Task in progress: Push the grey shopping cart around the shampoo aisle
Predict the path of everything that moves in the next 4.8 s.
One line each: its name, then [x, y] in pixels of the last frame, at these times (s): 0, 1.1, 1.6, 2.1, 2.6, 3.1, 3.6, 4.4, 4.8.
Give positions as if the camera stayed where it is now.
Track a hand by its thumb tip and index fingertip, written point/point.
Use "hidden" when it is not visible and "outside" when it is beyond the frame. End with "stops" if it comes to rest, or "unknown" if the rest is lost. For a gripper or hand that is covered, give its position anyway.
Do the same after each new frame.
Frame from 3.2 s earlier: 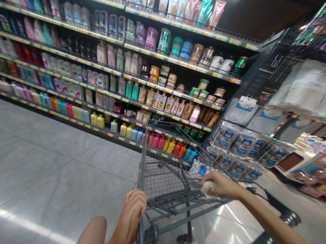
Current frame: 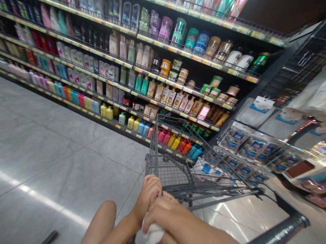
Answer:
grey wire shopping cart: [183, 173] [186, 174] [178, 172] [174, 172] [170, 165] [165, 162] [163, 158] [157, 158] [148, 156]
crumpled white wipe: [152, 233] hidden hidden [228, 208] [226, 178] [200, 208] [192, 208] [233, 189] [244, 190]
left hand: [157, 189]/[159, 199] [156, 186]/[157, 196] [151, 195]/[154, 204] [151, 195]/[152, 203] [150, 181]/[150, 188] [148, 177]/[150, 184] [150, 178]/[150, 186] [186, 198]/[184, 187] [187, 191]/[189, 184]

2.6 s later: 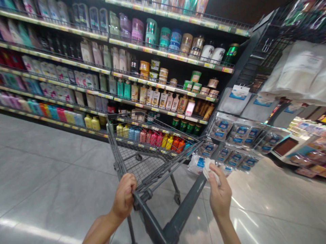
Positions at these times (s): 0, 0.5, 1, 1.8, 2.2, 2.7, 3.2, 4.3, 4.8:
grey wire shopping cart: [152, 167] [147, 165] [144, 161] [138, 162] [131, 162] [128, 161] [128, 159] [121, 163] [126, 166]
crumpled white wipe: [209, 169] [179, 205] [171, 207] [214, 179] [225, 177] [198, 184] [211, 177] [162, 169] [188, 174]
left hand: [129, 188]/[132, 195] [127, 184]/[131, 191] [129, 185]/[133, 193] [172, 197]/[170, 186] [176, 189]/[177, 183] [177, 189]/[177, 182] [145, 174]/[147, 166] [155, 176]/[158, 176] [154, 176]/[156, 174]
right hand: [211, 175]/[209, 168] [180, 218]/[178, 207] [168, 225]/[162, 224] [214, 180]/[209, 176] [222, 180]/[222, 173] [190, 196]/[186, 187] [208, 191]/[208, 180] [160, 183]/[157, 171] [187, 183]/[185, 174]

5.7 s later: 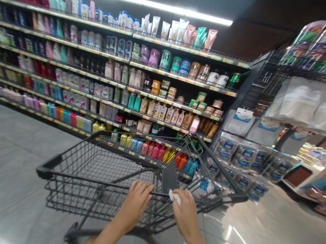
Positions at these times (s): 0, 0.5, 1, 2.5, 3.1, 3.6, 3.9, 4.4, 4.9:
grey wire shopping cart: [132, 179] [133, 183] [137, 183] [129, 184] [130, 189] [138, 186] [139, 184] [148, 183] [157, 181]
crumpled white wipe: [175, 197] [192, 199] [142, 194] [152, 207] [142, 209] [174, 206] [188, 204] [218, 198] [218, 201]
left hand: [149, 195]/[155, 188] [110, 185]/[110, 192] [113, 186]/[112, 195] [133, 211]/[135, 216] [125, 209]/[128, 216] [124, 207]/[126, 213] [124, 206]/[125, 209] unknown
right hand: [179, 202]/[173, 197] [191, 198]/[187, 198] [144, 195]/[138, 193] [147, 202]/[148, 205] [145, 212]/[140, 208] [178, 210]/[173, 205] [193, 209]/[189, 204] [216, 207]/[211, 199] [218, 210]/[220, 199]

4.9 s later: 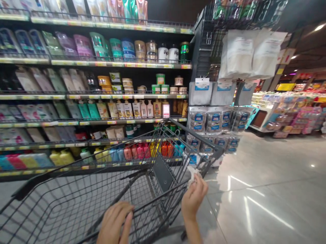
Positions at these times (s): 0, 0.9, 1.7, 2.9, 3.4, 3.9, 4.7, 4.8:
grey wire shopping cart: [120, 193] [124, 188] [124, 190] [124, 190] [125, 188] stops
crumpled white wipe: [193, 176] [189, 188] [188, 189] [190, 194] [201, 177] [209, 169] [195, 190] [196, 184]
left hand: [136, 218]/[139, 208] [143, 216]/[146, 202] [144, 219]/[146, 204] [141, 215]/[143, 202] unknown
right hand: [194, 184]/[194, 174] [189, 192]/[188, 184] [189, 191]/[188, 186] [189, 192]/[192, 185] [199, 176]/[203, 167] [206, 170]/[211, 163] [194, 187]/[197, 182] [195, 182]/[198, 178]

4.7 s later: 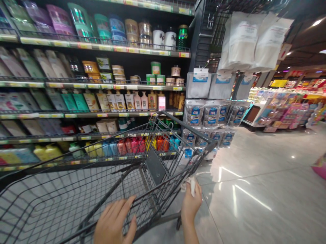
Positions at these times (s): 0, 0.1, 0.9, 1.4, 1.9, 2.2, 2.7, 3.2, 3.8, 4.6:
grey wire shopping cart: [115, 186] [114, 187] [114, 188] [113, 190] [113, 191] [113, 192] [111, 192] [110, 193] [109, 195] [109, 196]
crumpled white wipe: [190, 185] [191, 179] [178, 188] [175, 188] [166, 200] [169, 191] [164, 197] [161, 200] [160, 202] [172, 191]
right hand: [189, 182]/[192, 177] [190, 178]/[193, 173] [179, 186]/[180, 180] [175, 186]/[176, 180] [168, 198]/[168, 191] [169, 188]/[171, 182] [166, 196]/[166, 190] [162, 198]/[162, 192] [163, 202]/[161, 195] [171, 189]/[173, 185]

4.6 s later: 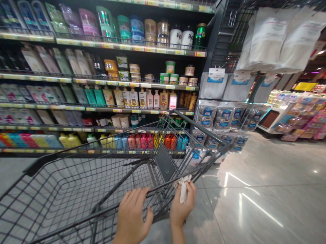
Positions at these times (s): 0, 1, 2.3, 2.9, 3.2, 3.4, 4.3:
grey wire shopping cart: [126, 183] [120, 187] [119, 190] stops
crumpled white wipe: [182, 187] [160, 201] [144, 210] [149, 208] [141, 212] [139, 213] [149, 213]
left hand: [146, 204]/[151, 191] [124, 211]/[131, 198] [127, 216]/[134, 200] [125, 222]/[136, 200] [123, 221]/[136, 202] stops
right hand: [182, 185]/[184, 182] [160, 199]/[161, 193] [143, 213]/[145, 207] [151, 206]/[153, 201] [141, 213]/[143, 206] [137, 215]/[138, 209] [153, 209]/[154, 204]

